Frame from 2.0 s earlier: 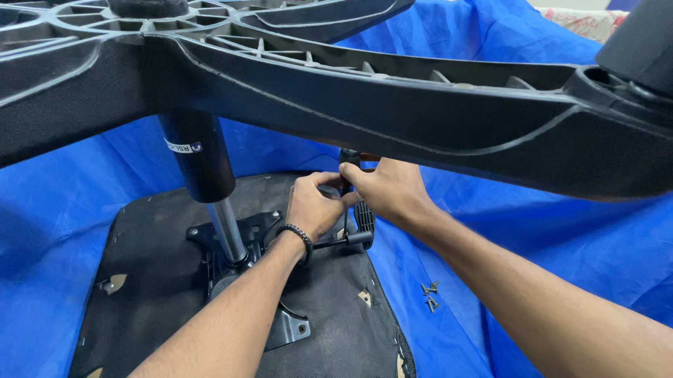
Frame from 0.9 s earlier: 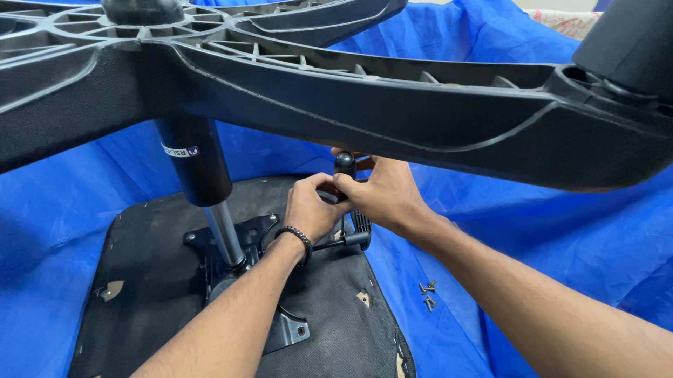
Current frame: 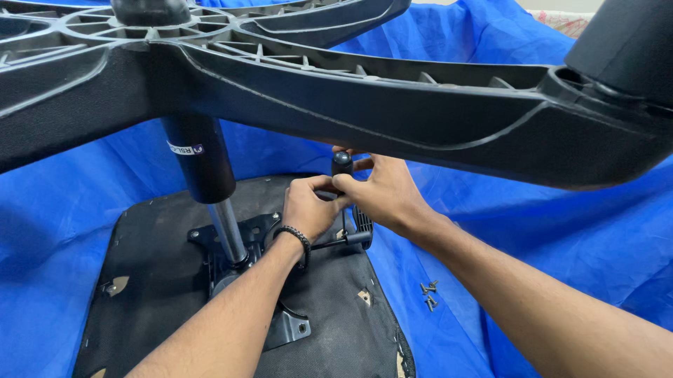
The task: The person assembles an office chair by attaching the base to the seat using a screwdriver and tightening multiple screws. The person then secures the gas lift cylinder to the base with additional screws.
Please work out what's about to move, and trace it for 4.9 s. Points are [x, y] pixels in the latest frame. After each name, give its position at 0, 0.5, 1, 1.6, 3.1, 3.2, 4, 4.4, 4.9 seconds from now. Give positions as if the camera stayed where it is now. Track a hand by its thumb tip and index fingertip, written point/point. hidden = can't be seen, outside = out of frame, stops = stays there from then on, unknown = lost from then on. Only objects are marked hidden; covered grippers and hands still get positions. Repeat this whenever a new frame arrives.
black-handled screwdriver: [342, 183] [335, 196] [346, 196] [350, 195] [349, 188] [350, 189] [353, 196] stops
left hand: [352, 196]/[343, 186] [346, 195]/[336, 192] [349, 208]/[342, 195] [363, 210]/[345, 194] [356, 200]/[348, 186] [357, 201]/[348, 190] [362, 210]/[352, 192] [352, 208]/[348, 193] [357, 208]/[348, 194]
right hand: [341, 181]/[343, 153] [331, 198]/[331, 174] [337, 190]/[346, 154] [348, 189]/[356, 157] [341, 178]/[351, 154] [338, 175]/[344, 154] [348, 185]/[354, 161] [342, 187]/[344, 169] [350, 190]/[344, 163]

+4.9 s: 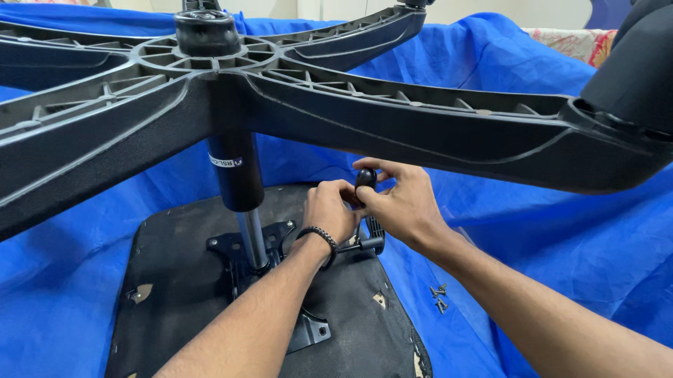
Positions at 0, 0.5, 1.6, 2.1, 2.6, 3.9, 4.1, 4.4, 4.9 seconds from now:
black-handled screwdriver: [364, 196] [354, 191] [351, 191] [352, 192] [353, 192] [366, 191] [364, 191] [360, 192] [327, 184]
left hand: [369, 208]/[360, 196] [357, 208]/[352, 195] [354, 207]/[351, 195] [361, 209]/[350, 200] [362, 207]/[353, 196] [374, 210]/[360, 192] [369, 205]/[360, 191] [368, 205]/[353, 196] [345, 179]/[333, 186]
right hand: [366, 191]/[359, 167] [349, 184]/[350, 158] [351, 185]/[350, 167] [347, 185]/[349, 168] [342, 187]/[348, 161] [369, 179]/[371, 165] [364, 184]/[371, 170] [361, 185]/[359, 169] [375, 191]/[366, 180]

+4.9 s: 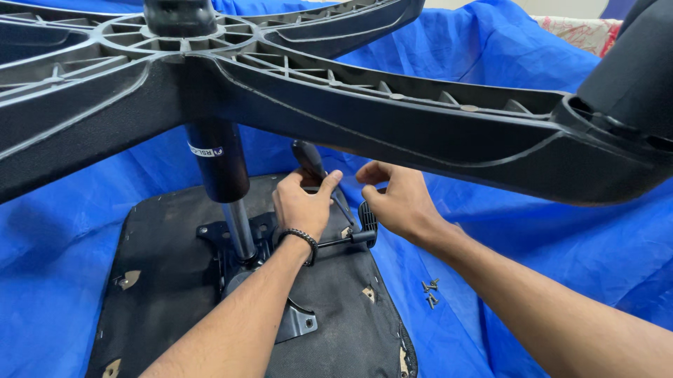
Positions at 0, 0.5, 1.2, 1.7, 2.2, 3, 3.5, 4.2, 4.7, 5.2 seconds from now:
black-handled screwdriver: [321, 178] [302, 176] [314, 201] [317, 202] [315, 202] [319, 203] [318, 201] stops
left hand: [338, 174]/[327, 180] [319, 174]/[302, 179] [326, 206]/[318, 199] [328, 209]/[321, 202] [327, 208]/[321, 202] [329, 210]/[321, 202] [328, 209]/[322, 199] [328, 208]/[320, 201] [329, 206]/[322, 196] [326, 205]/[320, 195]
right hand: [368, 187]/[360, 176] [356, 234]/[354, 233] [360, 236]/[362, 231] [347, 221]/[335, 210] [355, 229]/[354, 224] [356, 233]/[354, 221] [356, 237]/[349, 219] [354, 235]/[349, 218] [358, 237]/[358, 230] [346, 230]/[349, 217]

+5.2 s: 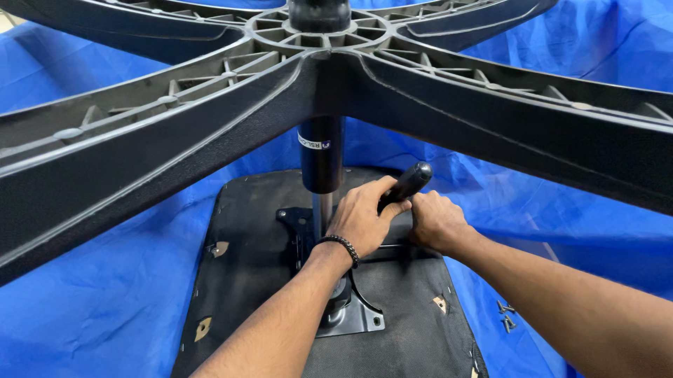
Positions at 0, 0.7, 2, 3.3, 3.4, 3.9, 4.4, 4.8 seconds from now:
black-handled screwdriver: [395, 194] [416, 201] [429, 240] [312, 336] [291, 337] [259, 331] [251, 334] [239, 325]
left hand: [408, 202]/[401, 191] [435, 207]/[424, 194] [449, 259]/[430, 236] [278, 360]/[263, 329] [265, 352]/[255, 323] [256, 344]/[259, 324] [261, 341]/[260, 324] [264, 340]/[267, 322]
right hand: [416, 229]/[419, 216] [470, 261]/[477, 256] [491, 280]/[488, 268] [309, 337]/[336, 305] [284, 331]/[313, 303] [247, 329]/[277, 313] [242, 343]/[252, 301] [221, 351]/[252, 307]

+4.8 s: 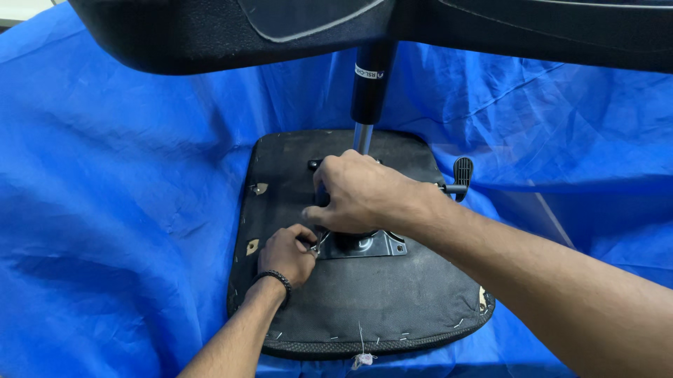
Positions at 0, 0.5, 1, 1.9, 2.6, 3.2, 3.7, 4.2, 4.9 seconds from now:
black-handled screwdriver: [322, 202] [318, 205] [319, 215] [328, 220] [323, 225] [333, 216] [336, 218] [331, 223] [328, 225]
left hand: [313, 254]/[315, 241] [313, 256]/[313, 246] [314, 253]/[313, 243] [308, 260]/[316, 246] [304, 251]/[318, 243] [316, 249]/[321, 249] [310, 252]/[323, 242] [304, 243]/[320, 240] [308, 243]/[323, 240]
right hand: [311, 215]/[329, 193] [328, 221]/[325, 211] [313, 213]/[341, 220] [340, 227]/[350, 216] [339, 217]/[350, 214] [316, 208]/[336, 227] [332, 214]/[339, 224] [332, 217]/[342, 227] [339, 222]/[342, 212]

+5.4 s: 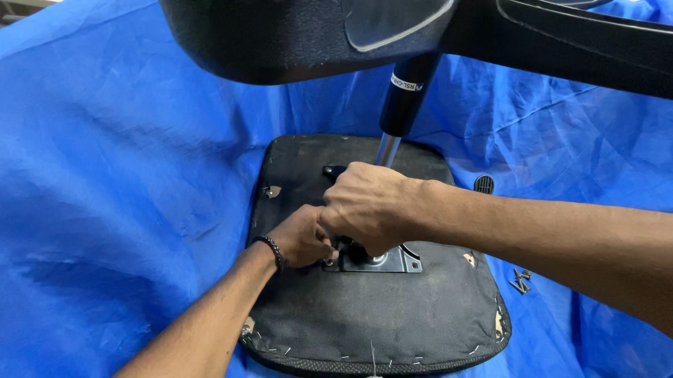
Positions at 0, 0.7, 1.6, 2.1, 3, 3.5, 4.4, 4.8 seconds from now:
black-handled screwdriver: [340, 239] [341, 225] [349, 219] [348, 220] [353, 216] stops
left hand: [336, 254]/[338, 244] [346, 250]/[348, 245] [352, 247]/[352, 233] [358, 246]/[348, 235] [363, 241]/[349, 224] [353, 242]/[345, 221] [355, 235]/[353, 209] [359, 240]/[348, 213]
right hand: [372, 227]/[362, 222] [329, 220]/[369, 228] [339, 220]/[374, 205] [358, 237]/[353, 222] [346, 219]/[358, 184] [351, 223]/[353, 188] [358, 216]/[360, 182] [358, 210]/[363, 175]

